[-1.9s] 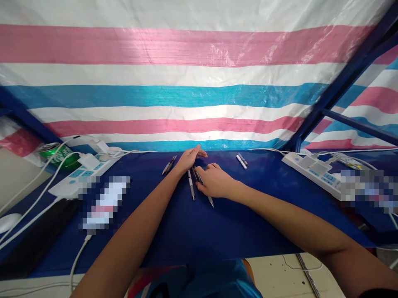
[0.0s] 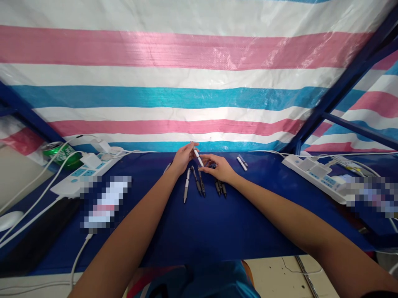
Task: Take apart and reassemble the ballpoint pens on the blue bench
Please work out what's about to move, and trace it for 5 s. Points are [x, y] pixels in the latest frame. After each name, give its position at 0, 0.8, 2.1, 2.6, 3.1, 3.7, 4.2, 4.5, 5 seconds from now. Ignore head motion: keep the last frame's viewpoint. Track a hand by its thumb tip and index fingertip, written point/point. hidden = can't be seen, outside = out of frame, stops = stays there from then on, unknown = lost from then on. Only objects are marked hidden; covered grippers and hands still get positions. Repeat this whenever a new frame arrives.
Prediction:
white pen (barrel): [198, 157] [204, 149] [203, 150] [203, 150] [203, 150] [203, 151] [212, 150] [216, 150] [220, 148]
left hand: [194, 143]/[199, 145] [194, 143]/[196, 143] [195, 144]/[197, 145] [196, 144]/[198, 145] [196, 144]/[198, 145] [195, 144]/[197, 145] [200, 149]/[198, 148] [208, 160]/[209, 155] [199, 158]/[199, 155]
right hand: [200, 171]/[197, 157] [213, 151]/[211, 154] [210, 153]/[210, 152] [210, 153]/[210, 152] [211, 153]/[209, 152] [210, 153]/[209, 154] [215, 150]/[216, 147] [217, 149]/[220, 144] [223, 146]/[226, 143]

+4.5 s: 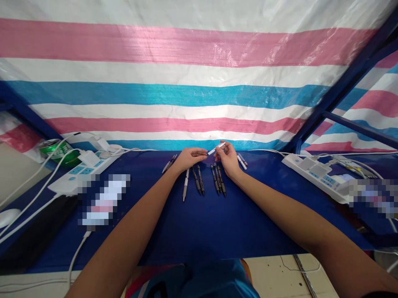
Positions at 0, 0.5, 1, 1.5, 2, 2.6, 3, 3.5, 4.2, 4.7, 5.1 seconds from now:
white pen (barrel): [216, 149] [220, 147] [215, 150] [212, 153] [243, 159] [247, 162] [248, 165] stops
gray pen grip with refill: [200, 154] [198, 151] [159, 162] [165, 167] stops
white pen (barrel): [185, 184] [185, 184] [185, 184] [185, 184] [185, 184] [185, 184] [185, 184] [185, 184] [185, 186] [197, 144] [201, 145]
left hand: [208, 159]/[208, 154] [199, 157]/[199, 153] [166, 155]/[160, 153] [169, 164]/[167, 158] [179, 160]/[170, 155] [179, 160]/[170, 155] [181, 162]/[172, 160] [191, 161]/[185, 160] [189, 178]/[188, 174] [198, 141]/[194, 140] [201, 142]/[198, 138]
right hand: [217, 147]/[220, 142] [223, 145]/[226, 142] [217, 147]/[219, 144] [214, 148]/[213, 143] [241, 153]/[236, 150] [239, 155]/[239, 151] [235, 162]/[241, 162] [226, 159]/[226, 155] [206, 170]/[203, 163] [204, 150]/[203, 159] [211, 147]/[210, 153]

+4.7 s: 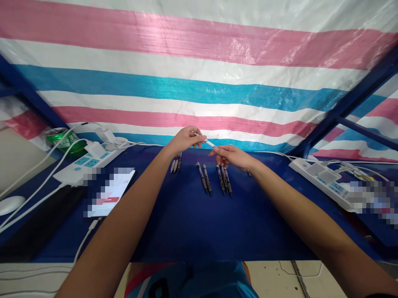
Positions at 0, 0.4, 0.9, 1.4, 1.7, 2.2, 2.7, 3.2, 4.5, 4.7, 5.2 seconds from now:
white pen (barrel): [207, 142] [210, 143] [211, 148] [210, 148] [208, 146] [206, 145] [204, 144] [215, 141] [229, 147] stops
gray pen grip with refill: hidden hidden hidden hidden hidden hidden hidden hidden [210, 150] [207, 145] [166, 158]
left hand: [208, 139]/[203, 138] [209, 140]/[205, 136] [207, 145]/[206, 144] [205, 143]/[203, 139] [210, 144]/[207, 141] [212, 145]/[206, 140] [213, 148]/[210, 141] [214, 148]/[214, 147] [213, 149]/[216, 150] [208, 144]/[211, 147] [169, 152]/[167, 152]
right hand: [213, 148]/[211, 157] [220, 145]/[217, 151] [220, 148]/[220, 150] [217, 151]/[218, 150] [223, 145]/[221, 152] [220, 149]/[219, 149] [217, 152]/[219, 150] [219, 148]/[216, 150] [236, 140]/[230, 147] [240, 139]/[231, 148] [237, 139]/[228, 148]

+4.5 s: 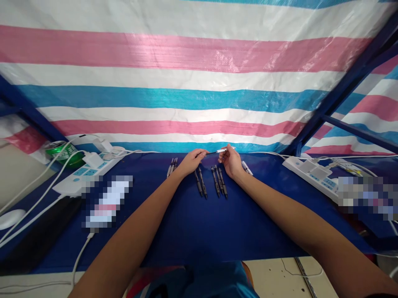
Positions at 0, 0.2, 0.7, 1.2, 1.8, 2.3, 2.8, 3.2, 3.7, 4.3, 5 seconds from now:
white pen (barrel): [222, 150] [224, 150] [222, 150] [222, 151] [246, 152] [251, 167] stops
gray pen grip with refill: [203, 154] [200, 149] [161, 164] [166, 171] stops
clear pen (barrel): [220, 180] [220, 180] [220, 180] [220, 180] [220, 180] [220, 180] [220, 180] [220, 181] [221, 181] [221, 182] [213, 161]
clear pen with black grip: [198, 182] [198, 182] [198, 182] [198, 182] [198, 182] [198, 182] [198, 188] [191, 191] [194, 186] stops
clear pen with black grip: [216, 182] [216, 182] [216, 182] [216, 182] [216, 182] [216, 182] [216, 182] [214, 182] [209, 188] [209, 184] [209, 184]
clear pen with black grip: [223, 184] [223, 184] [223, 184] [223, 184] [223, 184] [223, 184] [223, 184] [221, 181] [216, 193] [222, 191] [222, 191]
left hand: [207, 153]/[210, 154] [202, 148]/[205, 150] [164, 159]/[163, 158] [169, 162]/[167, 162] [207, 161]/[207, 163] [205, 164]/[204, 166] [208, 166]/[210, 168] [208, 166]/[210, 169] [207, 165]/[210, 167] [216, 175]/[218, 167] [210, 161]/[209, 158]
right hand: [228, 143]/[223, 150] [232, 142]/[224, 150] [228, 142]/[222, 151] [226, 143]/[219, 152] [242, 154]/[243, 152] [246, 157]/[250, 161] [215, 197]/[208, 169] [215, 192]/[210, 168] [202, 186]/[203, 170] [218, 161]/[222, 163] [221, 160]/[221, 169]

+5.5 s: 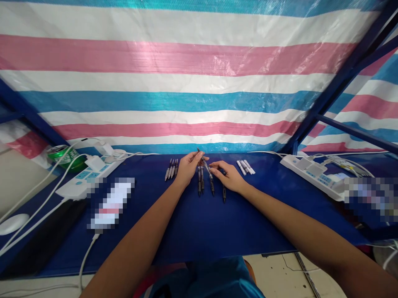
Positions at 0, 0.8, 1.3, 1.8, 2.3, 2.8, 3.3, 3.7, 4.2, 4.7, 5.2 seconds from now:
clear pen (barrel): [206, 165] [212, 161] [212, 162] [213, 160] [213, 160] [213, 160] [213, 158] [213, 160] [221, 159] [231, 154] [227, 156]
left hand: [202, 154]/[205, 154] [205, 156]/[205, 156] [207, 158]/[206, 158] [208, 159]/[208, 156] [206, 157]/[206, 156] [205, 156]/[204, 156] [202, 154]/[204, 152] [200, 153]/[200, 156] [212, 165]/[211, 161] [207, 163]/[210, 160] [204, 161]/[204, 159]
right hand: [212, 171]/[210, 168] [216, 165]/[213, 166] [216, 167]/[213, 169] [219, 162]/[216, 165] [219, 163]/[218, 163] [217, 164]/[218, 161] [221, 161]/[217, 171] [216, 165]/[217, 165] [222, 159]/[222, 161] [237, 152]/[232, 154] [233, 153]/[228, 156]

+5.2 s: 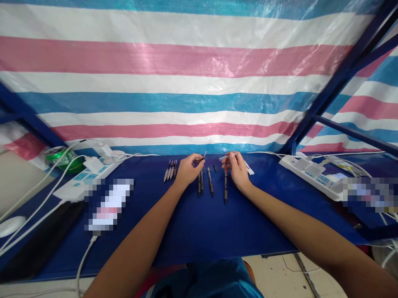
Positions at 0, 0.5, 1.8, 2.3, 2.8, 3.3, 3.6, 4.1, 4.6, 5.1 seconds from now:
clear pen (barrel): [226, 156] [223, 158] [224, 158] [220, 160] [215, 159] [214, 158] [216, 157] [217, 157] [221, 155] [227, 153]
black pen grip with refill: [200, 161] [190, 159] [184, 167] [184, 167] [184, 167] [184, 167] [184, 167] [184, 167] hidden hidden
left hand: [203, 162]/[203, 159] [193, 160]/[192, 160] [214, 173]/[218, 166] [211, 163]/[208, 155] [206, 158]/[203, 153] [206, 158]/[204, 155] [209, 159]/[209, 154] [212, 161]/[212, 152] [202, 156]/[203, 152] [201, 157]/[202, 152]
right hand: [232, 154]/[227, 157] [229, 155]/[225, 159] [229, 154]/[225, 159] [224, 158]/[221, 159] [220, 162]/[217, 158] [219, 163]/[216, 158] [219, 163]/[216, 157] [217, 164]/[215, 160] [221, 159]/[218, 156] [225, 157]/[223, 152]

